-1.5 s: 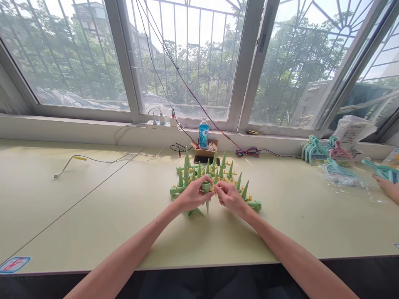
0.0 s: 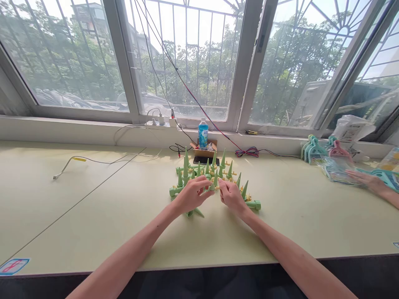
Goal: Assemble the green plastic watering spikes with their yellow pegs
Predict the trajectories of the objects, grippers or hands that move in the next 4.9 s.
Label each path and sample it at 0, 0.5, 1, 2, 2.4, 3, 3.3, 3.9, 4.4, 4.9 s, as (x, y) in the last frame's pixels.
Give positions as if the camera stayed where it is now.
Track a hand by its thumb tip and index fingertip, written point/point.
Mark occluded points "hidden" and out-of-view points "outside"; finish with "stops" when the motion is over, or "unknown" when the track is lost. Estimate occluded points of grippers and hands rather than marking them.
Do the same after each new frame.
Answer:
small yellow peg: (218, 188) (218, 189) (214, 186) (212, 195) (211, 195) (211, 189) (211, 188) (212, 188) (214, 187) (203, 177)
left hand: (214, 192)/(215, 190) (212, 190)/(215, 190) (210, 186)/(213, 186) (211, 184)/(202, 193) (210, 184)/(202, 193) (209, 181)/(202, 189) (211, 185)/(209, 186) (213, 188)/(210, 188) (210, 184)/(209, 186) (206, 183)/(199, 187)
right hand: (219, 179)/(225, 193) (219, 179)/(225, 194) (216, 185)/(219, 187) (211, 195)/(213, 201) (211, 196)/(214, 203) (210, 191)/(214, 197) (210, 191)/(214, 195) (210, 192)/(214, 197) (211, 188)/(213, 192) (214, 188)/(217, 197)

